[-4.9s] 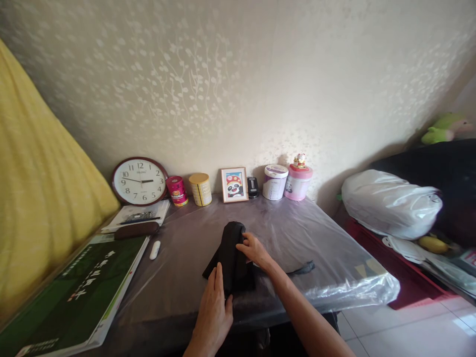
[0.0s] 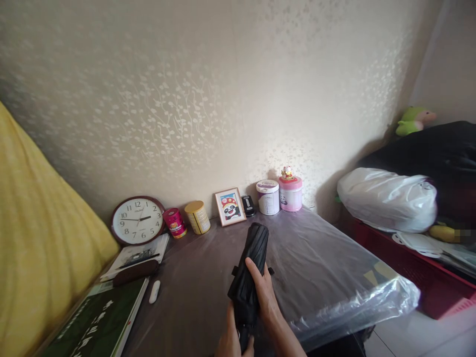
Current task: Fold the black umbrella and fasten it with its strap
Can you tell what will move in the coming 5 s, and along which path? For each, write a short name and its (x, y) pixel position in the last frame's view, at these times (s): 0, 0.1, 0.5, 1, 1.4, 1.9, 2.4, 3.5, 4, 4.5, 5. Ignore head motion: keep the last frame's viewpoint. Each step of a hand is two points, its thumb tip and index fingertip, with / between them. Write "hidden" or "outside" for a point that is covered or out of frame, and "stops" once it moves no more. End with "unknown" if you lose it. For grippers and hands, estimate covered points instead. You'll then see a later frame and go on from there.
black folding umbrella: (249, 278) (249, 278) (250, 281) (251, 283) (249, 284) (246, 286) (245, 287) (238, 287) (236, 291) stops
left hand: (251, 335)/(231, 300) (254, 335)/(236, 298) (245, 342)/(229, 298) (244, 345)/(232, 299) (245, 344)/(233, 301) (244, 344)/(228, 294) (242, 350)/(231, 303) (237, 319)/(217, 289) (227, 328)/(225, 290) (227, 326)/(229, 290) (226, 329)/(235, 297)
right hand: (249, 260)/(248, 256) (251, 260)/(247, 258) (248, 261)/(248, 259) (249, 260)/(249, 260) (246, 261)/(248, 261) (243, 264)/(245, 261) (242, 265)/(243, 265) (237, 273)/(241, 268) (238, 281)/(235, 268) (241, 289)/(240, 291) (232, 282)/(235, 284)

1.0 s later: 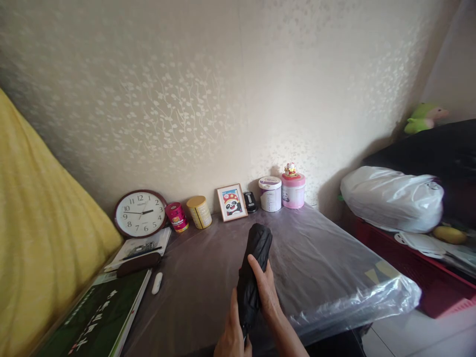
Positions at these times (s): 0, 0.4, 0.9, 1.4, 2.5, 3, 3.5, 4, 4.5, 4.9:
black folding umbrella: (252, 278) (250, 279) (247, 280) (247, 281) (240, 281) (238, 285) (237, 285) (238, 284) (237, 286) (234, 288)
left hand: (244, 336)/(233, 292) (245, 336)/(234, 294) (245, 336)/(230, 287) (242, 341)/(232, 296) (239, 312)/(219, 283) (228, 320)/(226, 284) (228, 318)/(231, 284) (227, 321)/(236, 290) (228, 327)/(222, 292) (221, 335)/(218, 294)
right hand: (251, 255)/(251, 255) (248, 256)/(250, 256) (245, 259)/(247, 256) (245, 260)/(245, 259) (239, 267)/(242, 262) (239, 275)/(237, 263) (242, 283)/(242, 285) (234, 276)/(236, 278) (235, 260)/(234, 262) (231, 276)/(221, 271)

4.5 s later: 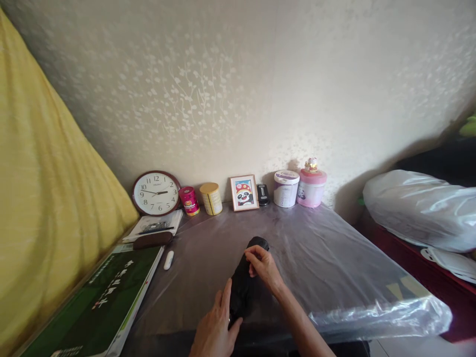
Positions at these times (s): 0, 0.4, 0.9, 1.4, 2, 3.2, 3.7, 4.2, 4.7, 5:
black folding umbrella: (246, 278) (244, 279) (244, 279) (245, 279) (235, 275) (239, 260) (243, 265) (249, 262) (262, 268) (268, 274)
left hand: (234, 315)/(231, 280) (227, 321)/(226, 282) (221, 325)/(231, 283) (223, 325)/(229, 284) (211, 305)/(208, 278) (223, 300)/(219, 280) (218, 318)/(212, 327) (243, 307)/(242, 299) (243, 307)/(246, 274) (246, 313)/(245, 277)
right hand: (246, 253)/(244, 254) (241, 267)/(231, 260) (243, 266)/(238, 260) (260, 265)/(255, 263) (284, 265)/(278, 263) (287, 268)/(280, 268) unknown

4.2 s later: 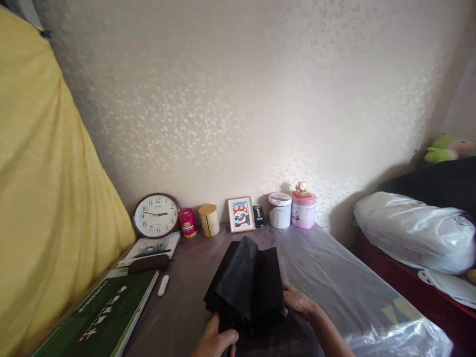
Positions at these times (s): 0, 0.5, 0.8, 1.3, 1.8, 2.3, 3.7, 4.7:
black folding umbrella: (243, 284) (256, 291) (263, 297) stops
left hand: (236, 332)/(236, 325) (237, 335)/(241, 299) (241, 342)/(240, 302) (239, 349)/(241, 299) (238, 349)/(248, 311) (243, 354)/(244, 318) (239, 344)/(250, 306) outside/(249, 304)

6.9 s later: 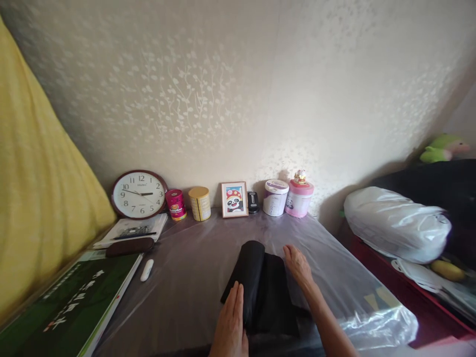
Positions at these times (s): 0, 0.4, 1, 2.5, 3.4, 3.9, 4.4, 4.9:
left hand: (235, 330)/(242, 287) (235, 329)/(239, 285) (232, 322)/(231, 283) (233, 333)/(233, 299) (230, 329)/(242, 288) (232, 332)/(238, 285) (226, 324)/(227, 281) (227, 326)/(227, 282)
right hand: (285, 249)/(281, 250) (285, 262)/(282, 265) (284, 265)/(281, 261) (241, 251)/(240, 251) (239, 264)/(232, 267) (261, 243)/(256, 243) (281, 271)/(276, 267) (275, 259)/(273, 266)

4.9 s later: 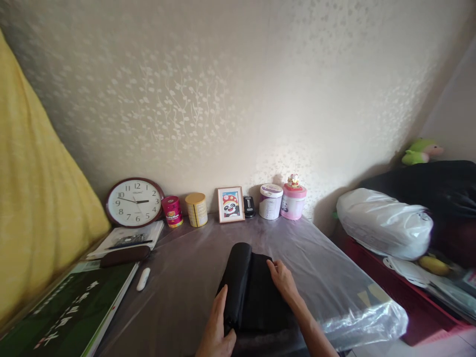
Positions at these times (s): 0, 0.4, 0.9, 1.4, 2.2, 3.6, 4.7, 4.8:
left hand: (226, 331)/(225, 286) (229, 336)/(230, 288) (229, 347)/(234, 295) (224, 337)/(221, 302) (220, 343)/(229, 296) unknown
right hand: (271, 262)/(270, 268) (271, 254)/(269, 265) (246, 248)/(245, 249) (237, 258)/(234, 263) (234, 270)/(227, 273) unknown

